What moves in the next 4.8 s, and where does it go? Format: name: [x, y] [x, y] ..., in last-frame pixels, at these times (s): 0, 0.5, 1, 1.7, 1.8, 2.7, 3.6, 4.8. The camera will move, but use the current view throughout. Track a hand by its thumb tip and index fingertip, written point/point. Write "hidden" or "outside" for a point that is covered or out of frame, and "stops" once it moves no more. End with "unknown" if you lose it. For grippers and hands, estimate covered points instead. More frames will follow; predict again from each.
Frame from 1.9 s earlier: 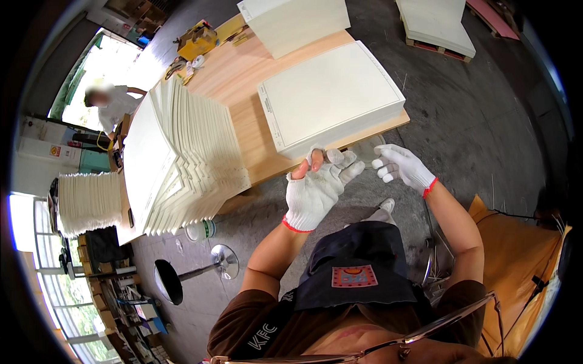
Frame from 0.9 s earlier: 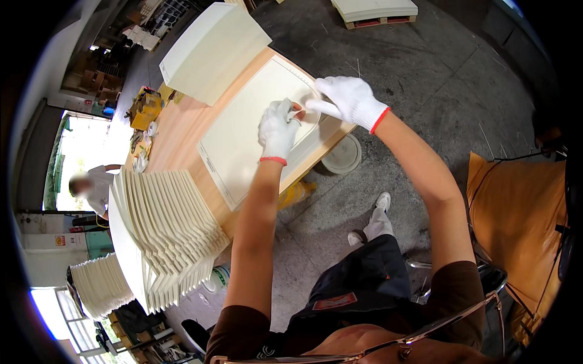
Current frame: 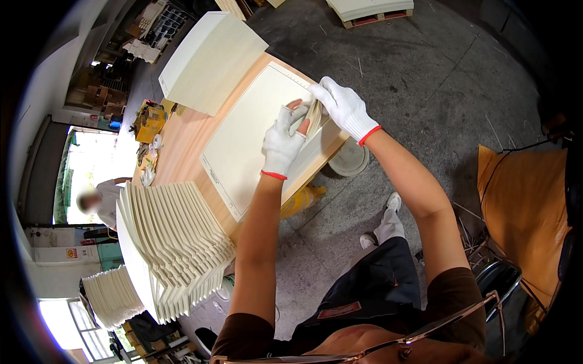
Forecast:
right hand: [314, 87]/[323, 94] [314, 88]/[321, 92] [315, 89]/[324, 92] [310, 92]/[327, 94] [316, 101]/[334, 98] [314, 90]/[322, 94] [324, 107]/[340, 100] [316, 92]/[324, 95]

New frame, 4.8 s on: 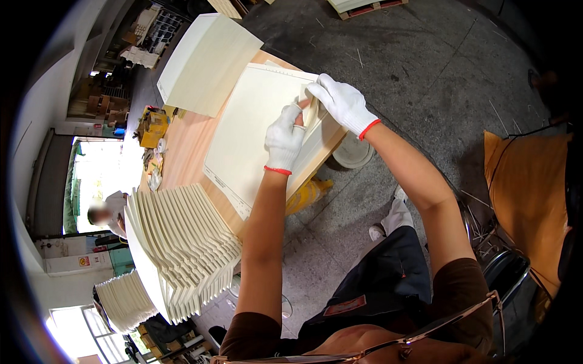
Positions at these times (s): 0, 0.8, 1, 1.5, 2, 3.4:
right hand: [312, 88]/[321, 89] [322, 103]/[328, 90] [310, 91]/[314, 87] stops

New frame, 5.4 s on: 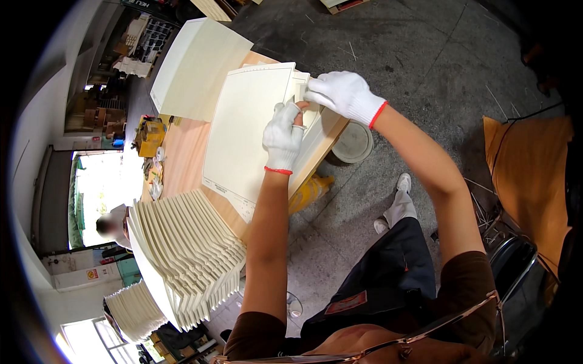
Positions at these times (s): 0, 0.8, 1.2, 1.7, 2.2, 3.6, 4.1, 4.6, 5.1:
batch of cream paper sheets: [246, 135] [247, 135] [245, 140] [296, 156] [154, 254] [140, 266] stops
batch of cream paper sheets: hidden hidden hidden [261, 152] [261, 152] [261, 152] [253, 138] stops
left hand: [298, 113]/[305, 104] [307, 117]/[309, 100] [295, 154]/[284, 146] [274, 218]/[286, 202] [201, 310]/[195, 302] [288, 138]/[286, 125] [297, 118]/[299, 107] [299, 119]/[295, 105] [306, 121]/[300, 104]
right hand: [311, 96]/[315, 89] [311, 87]/[319, 86] [287, 124]/[289, 128] [364, 123]/[358, 120] [180, 203]/[185, 192] [319, 99]/[342, 89] [296, 86]/[308, 90] [301, 84]/[310, 87] [303, 85]/[308, 84]

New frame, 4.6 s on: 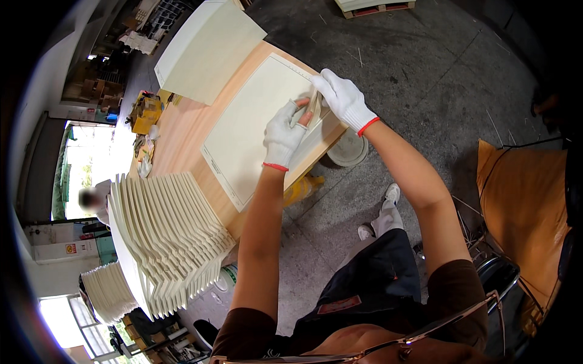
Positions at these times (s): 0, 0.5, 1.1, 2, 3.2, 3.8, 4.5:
left hand: [305, 114]/[303, 99] [312, 116]/[308, 98] [311, 116]/[308, 103] [307, 112]/[310, 99] [309, 101]/[305, 88] [313, 112]/[309, 97] [313, 111]/[312, 96]
right hand: [314, 79]/[321, 84] [316, 81]/[320, 81] [317, 80]/[321, 82] [326, 94]/[335, 90] [314, 92]/[322, 85] [318, 84]/[325, 84] [320, 88]/[322, 84]

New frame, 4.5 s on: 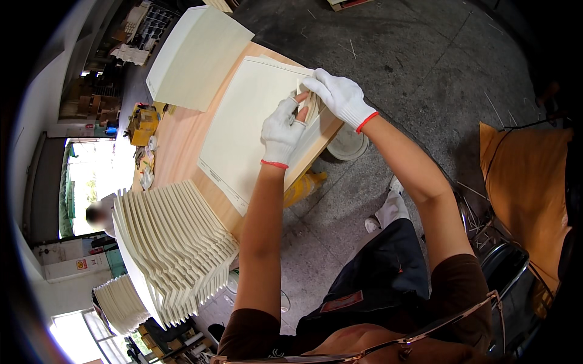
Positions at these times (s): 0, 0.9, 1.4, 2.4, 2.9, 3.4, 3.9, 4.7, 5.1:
left hand: [305, 109]/[302, 94] [304, 110]/[307, 95] [310, 113]/[308, 95] [308, 110]/[304, 98] [304, 109]/[302, 97] [308, 112]/[307, 97] [311, 113]/[309, 98] [307, 112]/[313, 97] [313, 115]/[315, 105]
right hand: [309, 85]/[312, 80] [309, 82]/[317, 80] [311, 82]/[316, 81] [308, 82]/[314, 81] [308, 84]/[314, 81] [309, 84]/[316, 83] [310, 84]/[317, 82] [321, 83]/[327, 84] [319, 88]/[325, 88]

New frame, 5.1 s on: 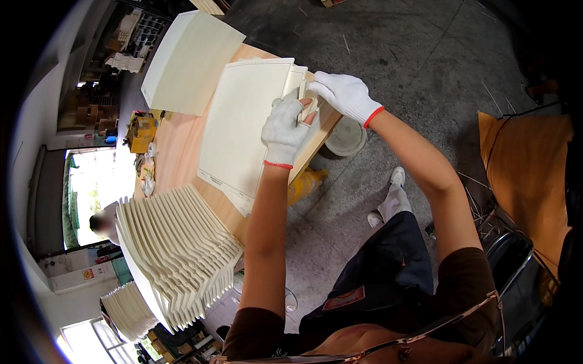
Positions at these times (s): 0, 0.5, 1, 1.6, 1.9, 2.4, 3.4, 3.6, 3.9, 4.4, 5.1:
batch of cream paper sheets: [244, 126] [242, 130] [269, 138] [150, 250] [111, 278] [131, 266] stops
batch of cream paper sheets: hidden hidden hidden [149, 362] [149, 362] [149, 362] [238, 132] [241, 130] stops
left hand: [307, 113]/[309, 103] [301, 117]/[298, 106] [259, 213]/[274, 193] [198, 315]/[191, 303] [149, 306]/[148, 299] [161, 315]/[159, 302] [292, 112]/[294, 102] [294, 115]/[294, 104] [302, 116]/[296, 101] stops
right hand: [311, 86]/[318, 85] [293, 99]/[289, 112] [329, 121]/[323, 120] [172, 214]/[175, 201] [133, 286]/[143, 276] [150, 267]/[155, 271] [291, 92]/[302, 86] [295, 84]/[304, 84] [300, 85]/[303, 82] stops

